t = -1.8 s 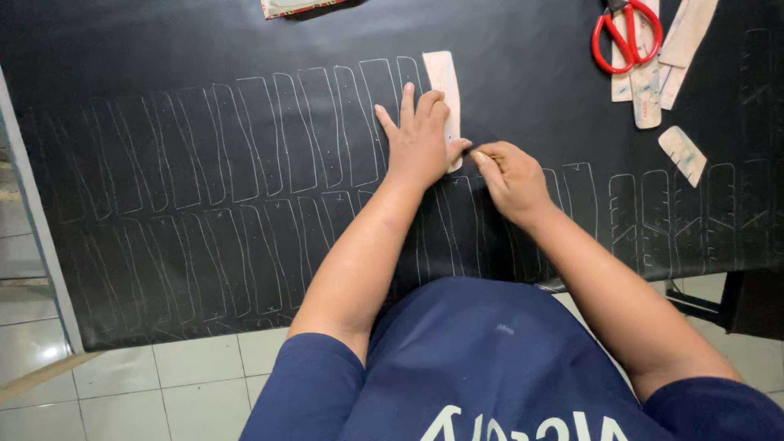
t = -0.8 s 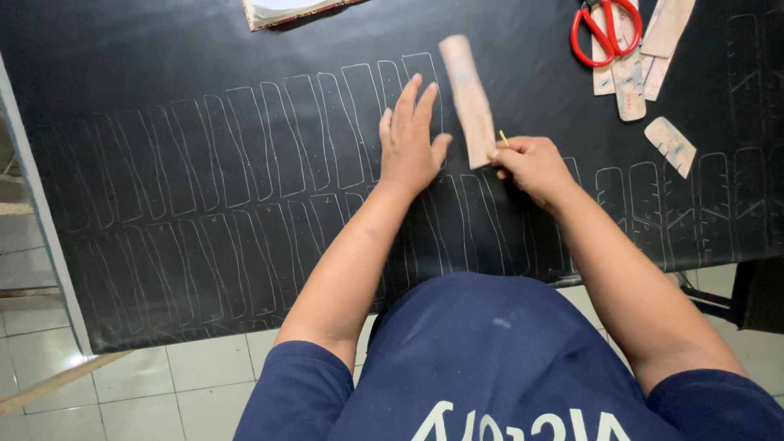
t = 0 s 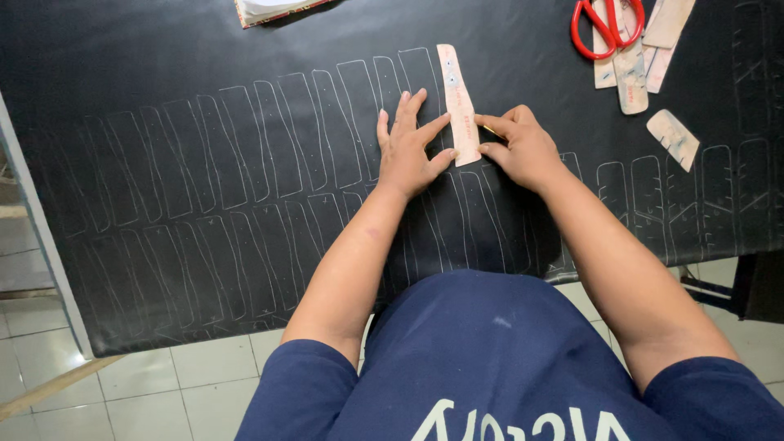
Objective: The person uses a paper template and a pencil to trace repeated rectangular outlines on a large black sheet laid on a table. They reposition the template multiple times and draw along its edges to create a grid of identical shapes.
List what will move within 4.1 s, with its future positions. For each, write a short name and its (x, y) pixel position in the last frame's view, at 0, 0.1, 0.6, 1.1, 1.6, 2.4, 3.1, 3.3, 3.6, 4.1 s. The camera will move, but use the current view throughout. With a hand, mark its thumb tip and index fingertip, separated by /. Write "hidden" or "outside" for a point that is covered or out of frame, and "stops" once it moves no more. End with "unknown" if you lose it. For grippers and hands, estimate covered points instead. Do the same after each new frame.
left hand: (453, 156)/(448, 118) (453, 156)/(448, 116) (453, 157)/(448, 120) (454, 156)/(449, 118) (477, 154)/(461, 123) (479, 156)/(474, 138) (472, 152)/(472, 145) (463, 151)/(471, 137) (465, 155)/(460, 101) (456, 137)/(458, 104)
right hand: (482, 150)/(478, 119) (481, 149)/(477, 118) (481, 152)/(477, 121) (481, 153)/(478, 120) (468, 94)/(467, 88) (430, 30)/(433, 26) (475, 92)/(477, 88) (493, 144)/(494, 139) (496, 163)/(495, 157) (471, 173)/(470, 168)

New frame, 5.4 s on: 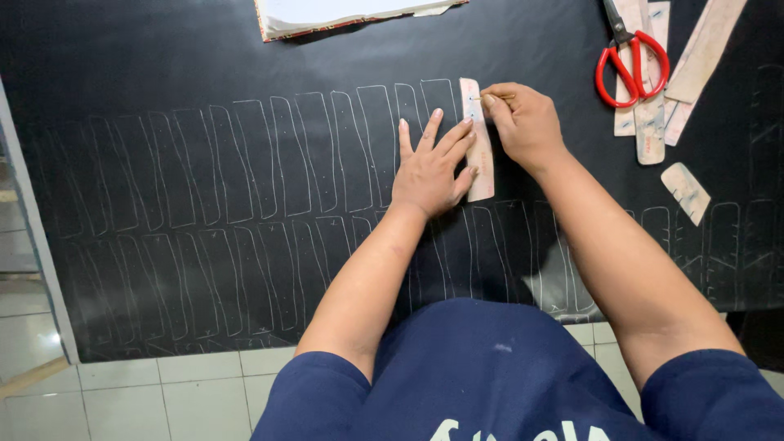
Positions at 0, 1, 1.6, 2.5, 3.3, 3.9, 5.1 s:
tapered pink paper template: (478, 140) (472, 149) (512, 136) (501, 128) (502, 127) (497, 123) (505, 122)
left hand: (475, 171)/(472, 133) (475, 177)/(454, 122) (475, 171)/(471, 127) (495, 177)/(489, 126) (495, 177)/(490, 126) (514, 172)/(501, 136) (507, 167)/(508, 150)
right hand: (490, 97)/(485, 96) (458, 97)/(474, 84) (515, 196)/(517, 184) (516, 175)/(516, 140) (517, 175)/(516, 142) (506, 118)/(506, 114) (518, 64)/(522, 62)

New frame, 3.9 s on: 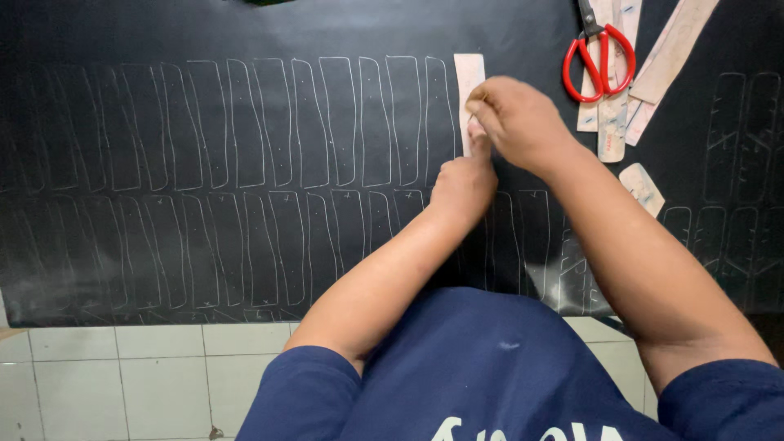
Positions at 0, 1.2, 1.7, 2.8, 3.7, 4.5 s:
tapered pink paper template: (469, 113) (474, 110) (474, 111) (476, 114) (474, 116) (442, 87)
left hand: (483, 164)/(472, 126) (474, 157)/(477, 140) (469, 170)/(477, 137) (465, 132)/(474, 130) (459, 134)/(473, 128) (430, 127)/(416, 108)
right hand: (472, 105)/(474, 101) (489, 50)/(493, 49) (498, 177)/(497, 172) (477, 150)/(475, 144) (489, 165)/(488, 160) (534, 166)/(520, 167)

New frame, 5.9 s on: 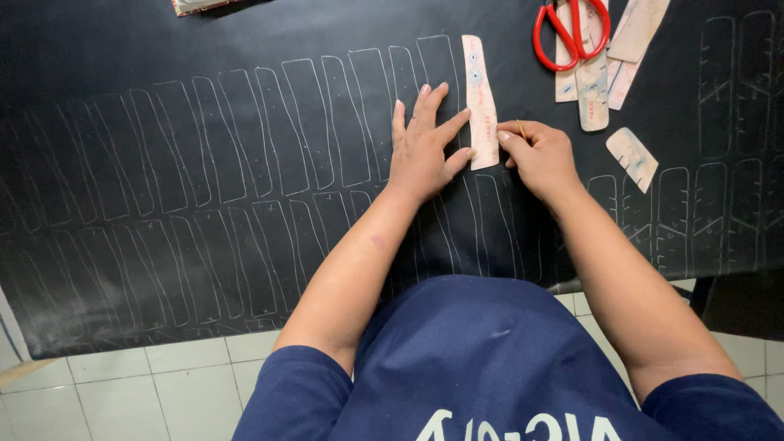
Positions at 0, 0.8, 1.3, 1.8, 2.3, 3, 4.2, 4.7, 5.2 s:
left hand: (470, 154)/(468, 112) (471, 155)/(466, 113) (476, 157)/(478, 146) (495, 157)/(483, 133) (499, 157)/(485, 127) (495, 160)/(490, 154) (475, 152)/(478, 99) (469, 137)/(475, 104) (481, 142)/(478, 97)
right hand: (503, 135)/(496, 130) (502, 141)/(495, 129) (509, 132)/(502, 123) (474, 116)/(477, 118) (472, 96)/(477, 95) (488, 25)/(491, 26) (491, 177)/(490, 171) (498, 101)/(500, 97) (491, 53)/(490, 51)

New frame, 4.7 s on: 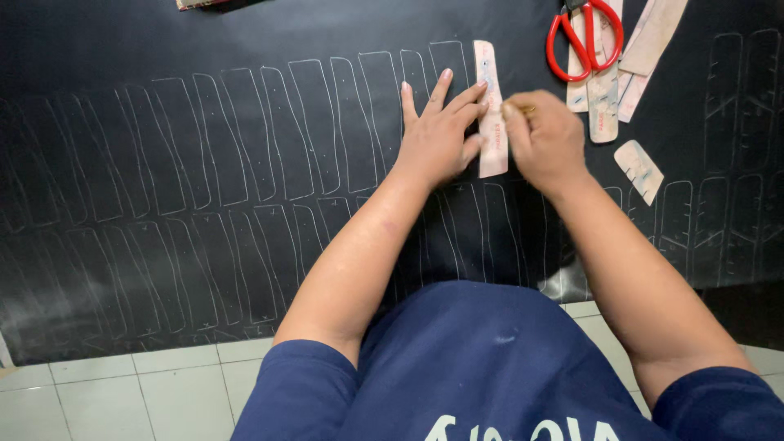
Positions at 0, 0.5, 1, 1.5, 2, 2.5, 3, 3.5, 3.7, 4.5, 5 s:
tapered pink paper template: (491, 110) (492, 112) (491, 111) (486, 116) (476, 121) (472, 114) (481, 114) (543, 54) (521, 97) (511, 104) (512, 104)
red-handled scissors: (582, 28) (582, 28) (582, 28) (576, 8) outside outside outside outside hidden hidden hidden
pile of paper pattern pieces: (616, 69) (616, 69) (616, 69) (635, 16) outside outside outside stops
left hand: (475, 143)/(481, 110) (486, 148)/(486, 103) (483, 148)/(485, 104) (487, 150)/(484, 101) (479, 155)/(475, 105) (466, 147)/(457, 94) (476, 148)/(471, 97) (464, 134)/(464, 91) (487, 143)/(482, 97) (507, 158)/(498, 104) (507, 158)/(499, 105)
right hand: (507, 108)/(509, 105) (501, 60)/(500, 57) (509, 79)/(506, 76) (566, 89)/(575, 60) outside (583, 37)/(594, 12) (466, 81)/(484, 44) (553, 101)/(559, 100) (517, 174)/(523, 160) (525, 147)/(527, 117) (523, 149)/(527, 118)

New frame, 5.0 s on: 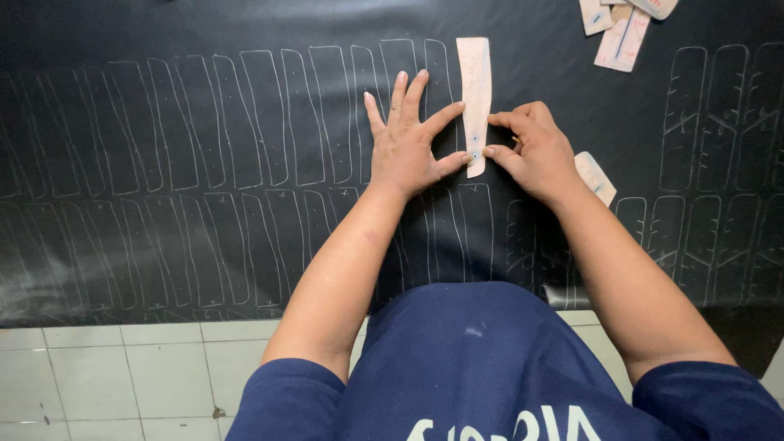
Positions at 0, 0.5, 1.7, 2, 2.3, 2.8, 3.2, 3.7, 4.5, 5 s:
left hand: (469, 161)/(462, 107) (467, 161)/(460, 108) (492, 159)/(476, 124) (493, 160)/(480, 147) (483, 163)/(481, 149) (470, 154)/(479, 133) (470, 154)/(482, 120) (465, 135)/(482, 125) (471, 142)/(473, 127) (470, 143)/(476, 118)
right hand: (487, 153)/(492, 122) (487, 154)/(491, 122) (456, 45)/(464, 38) (458, 23)/(466, 18) (500, 22)/(506, 23) (502, 151)/(505, 148) (493, 179)/(497, 173) (479, 183)/(483, 179) (487, 145)/(490, 144) (498, 157)/(497, 157)

